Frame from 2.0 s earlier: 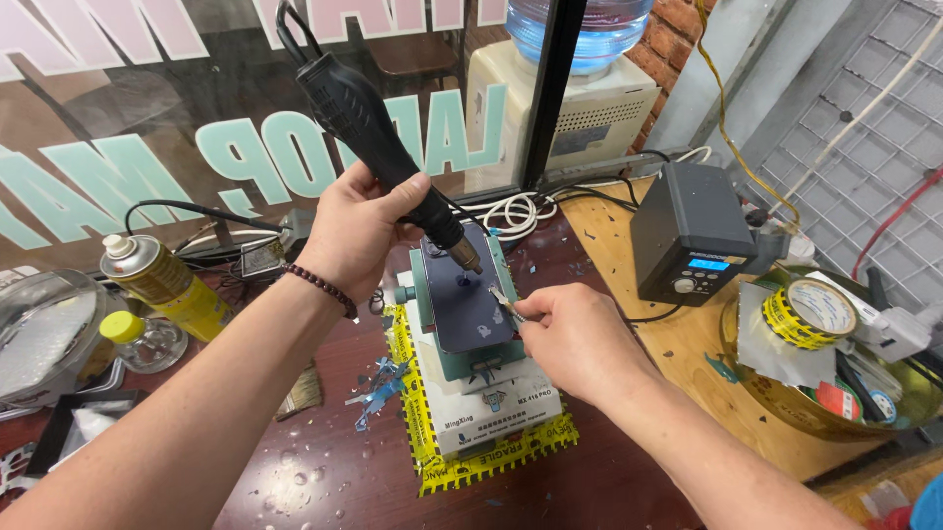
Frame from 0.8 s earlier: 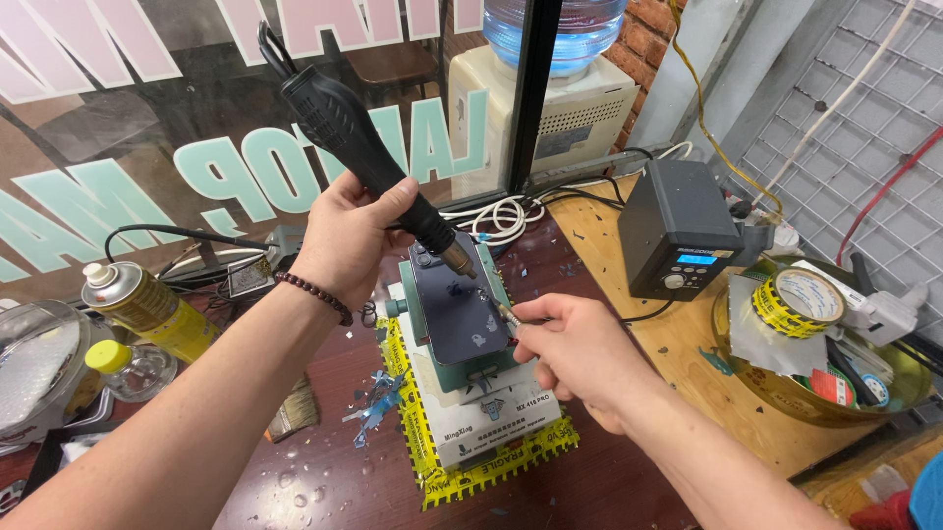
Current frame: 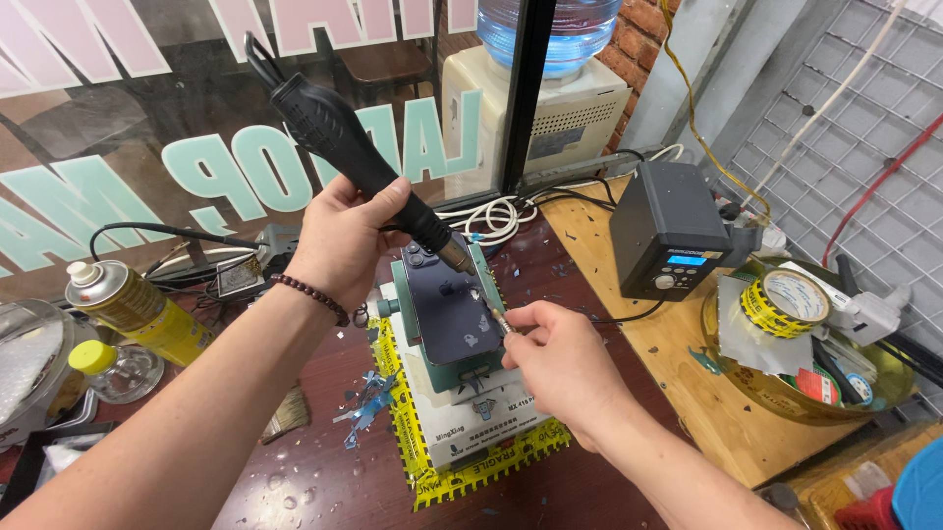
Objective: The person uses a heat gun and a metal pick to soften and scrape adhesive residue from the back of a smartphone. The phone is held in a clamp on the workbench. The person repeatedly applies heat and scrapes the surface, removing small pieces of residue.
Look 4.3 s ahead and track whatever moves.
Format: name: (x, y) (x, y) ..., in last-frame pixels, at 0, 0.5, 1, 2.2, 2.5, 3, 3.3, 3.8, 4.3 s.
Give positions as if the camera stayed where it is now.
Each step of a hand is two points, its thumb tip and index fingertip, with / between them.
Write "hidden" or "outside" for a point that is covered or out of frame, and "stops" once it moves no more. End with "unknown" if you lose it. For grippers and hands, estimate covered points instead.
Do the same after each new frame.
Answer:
metal pick: (501, 319) (495, 319) (490, 298) (489, 318) (489, 319) (492, 306) (497, 311) (487, 303) (487, 311)
left hand: (400, 183)/(395, 184) (406, 195)/(401, 194) (403, 184)/(398, 181) (407, 187)/(401, 185) (410, 194)/(407, 191) (419, 193)/(415, 190) (410, 193)/(404, 193) stops
right hand: (507, 339)/(505, 332) (502, 332)/(497, 323) (500, 313)/(495, 295) (492, 341)/(491, 320) (492, 331)/(491, 313) (506, 320)/(500, 309) (506, 329)/(500, 312) (500, 322)/(496, 324) (492, 329)/(494, 316)

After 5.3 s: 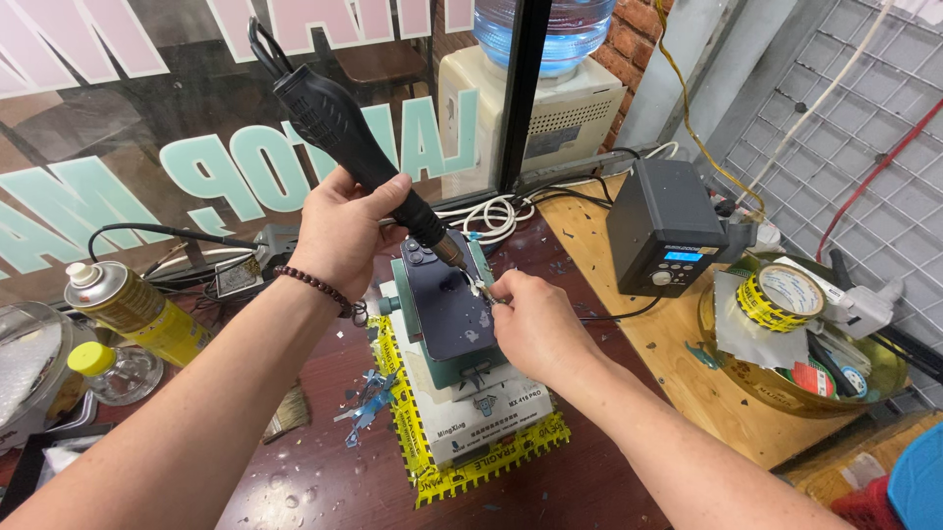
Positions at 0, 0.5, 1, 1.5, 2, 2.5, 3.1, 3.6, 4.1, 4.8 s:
black heat gun: (364, 158) (361, 153) (362, 151) (347, 148) (331, 163) (342, 171) (344, 170) (325, 169) (337, 151) (358, 148)
metal pick: (488, 296) (486, 291) (487, 282) (497, 288) (496, 291) (500, 298) (475, 280) (556, 278) (498, 289) (478, 282)
left hand: (404, 180)/(396, 177) (403, 175)/(394, 174) (403, 172)/(394, 173) (387, 170)/(378, 170) (370, 182)/(368, 182) (378, 186)/(377, 186) (379, 184)/(377, 181) (363, 185)/(363, 185) (377, 171)/(370, 171) (400, 163)/(391, 167)
right hand: (496, 306)/(493, 295) (496, 306)/(492, 295) (495, 283)/(488, 276) (507, 307)/(499, 296) (515, 302)/(498, 283) (515, 312)/(502, 288) (493, 290)/(479, 268) (563, 288)/(553, 289) (497, 299)/(494, 285) (491, 293)/(488, 291)

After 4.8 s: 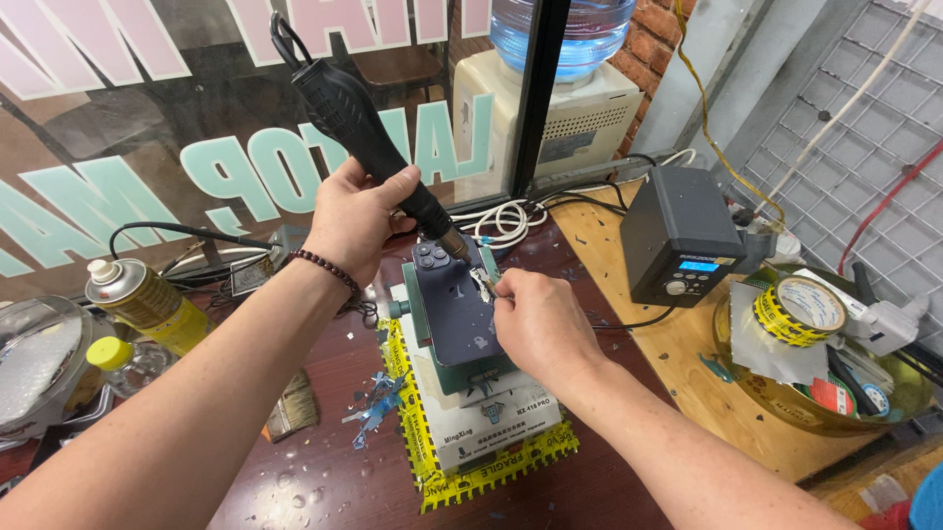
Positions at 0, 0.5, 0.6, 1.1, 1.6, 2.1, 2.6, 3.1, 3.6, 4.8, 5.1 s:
metal pick: (491, 289) (485, 287) (481, 283) (492, 279) (499, 276) (482, 269) (483, 275) (492, 275) (501, 267) (480, 264) (477, 260)
right hand: (504, 300)/(501, 298) (498, 296)/(494, 295) (492, 298)/(494, 298) (500, 287)/(501, 281) (507, 289)/(504, 285) (495, 291)/(489, 292) (489, 282)/(492, 277) (495, 285)/(491, 285) (508, 277)/(510, 271) (489, 279)/(485, 277) (488, 275)/(487, 274)

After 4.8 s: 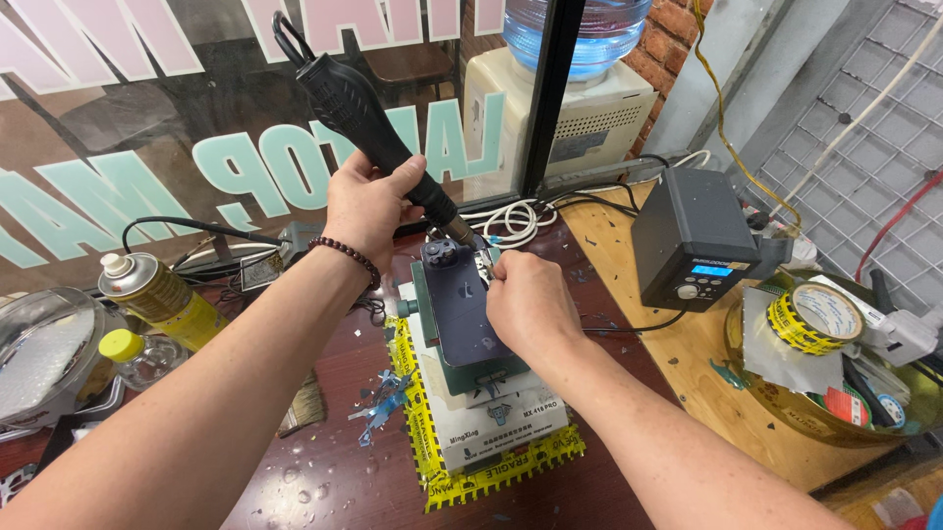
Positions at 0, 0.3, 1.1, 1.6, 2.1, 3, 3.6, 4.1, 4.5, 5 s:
black heat gun: (380, 146) (383, 143) (377, 136) (372, 141) (371, 142) (357, 145) (337, 154) (316, 199) (333, 191) (326, 185)
metal pick: (491, 265) (488, 261) (498, 263) (490, 263) (494, 250) (489, 247) (507, 249) (521, 266) (504, 260) (496, 261)
left hand: (420, 159)/(410, 158) (421, 157)/(411, 160) (419, 150)/(409, 148) (413, 153)/(404, 154) (412, 154)/(404, 156) (399, 156)/(388, 158) (376, 164)/(371, 168) (353, 204)/(346, 207) (372, 196)/(367, 201) (367, 190)/(362, 194)
right hand: (500, 281)/(496, 278) (500, 277)/(498, 275) (503, 264)/(504, 269) (499, 274)/(501, 274) (506, 264)/(506, 261) (492, 254)/(494, 248) (522, 259)/(522, 261) (509, 247)/(504, 253) (513, 266)/(507, 269) (512, 276)/(501, 263)

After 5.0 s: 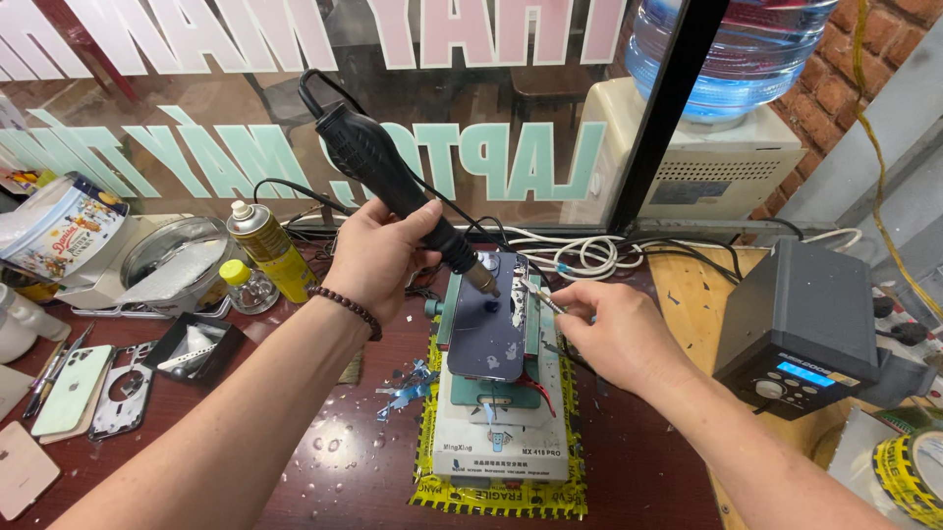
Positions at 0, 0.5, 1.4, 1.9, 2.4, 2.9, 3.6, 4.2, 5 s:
black heat gun: (399, 191) (416, 180) (413, 175) (421, 177) (410, 157) (396, 177) (412, 158) (431, 157) (418, 154)
metal pick: (550, 302) (556, 292) (546, 279) (555, 295) (569, 288) (559, 283) (550, 278) (549, 271) (549, 269)
left hand: (434, 204)/(430, 206) (450, 198)/(443, 197) (446, 194)/(439, 190) (455, 189)/(451, 190) (447, 169)/(440, 169) (431, 191)/(427, 189) (447, 170)/(441, 170) (464, 174)/(455, 172) (453, 171)/(446, 167)
right hand: (561, 323)/(556, 306) (577, 299)/(559, 288) (561, 283)/(553, 283) (574, 303)/(561, 303) (585, 296)/(573, 283) (576, 293)/(570, 282) (571, 287)/(560, 277) (575, 279)/(565, 274) (575, 284)/(567, 273)

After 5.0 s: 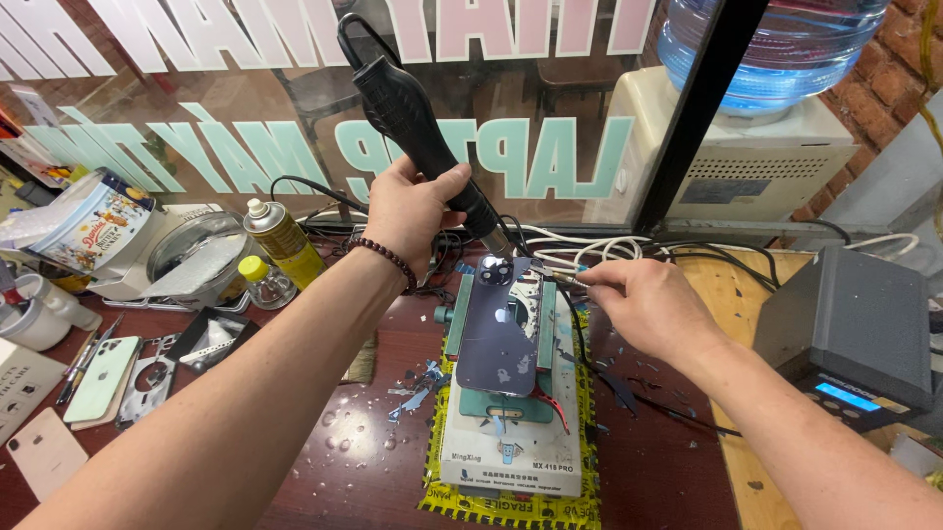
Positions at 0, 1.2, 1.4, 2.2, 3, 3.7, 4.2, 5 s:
black heat gun: (430, 152) (430, 163) (426, 166) (428, 171) (409, 180) (401, 184) (404, 188) (410, 204)
metal pick: (567, 274) (562, 288) (555, 288) (555, 289) (545, 297) (559, 302) (544, 298) (579, 327)
left hand: (466, 170)/(460, 165) (462, 178)/(457, 177) (460, 185)/(455, 181) (464, 189)/(458, 185) (446, 193)/(440, 192) (437, 194)/(433, 195) (439, 199)/(434, 197) (437, 215)/(435, 218)
right hand: (594, 291)/(586, 278) (587, 296)/(579, 288) (581, 298)/(571, 289) (573, 296)/(565, 291) (571, 304)/(565, 298) (577, 313)/(573, 304) (562, 306)/(559, 297) (593, 334)/(587, 321)

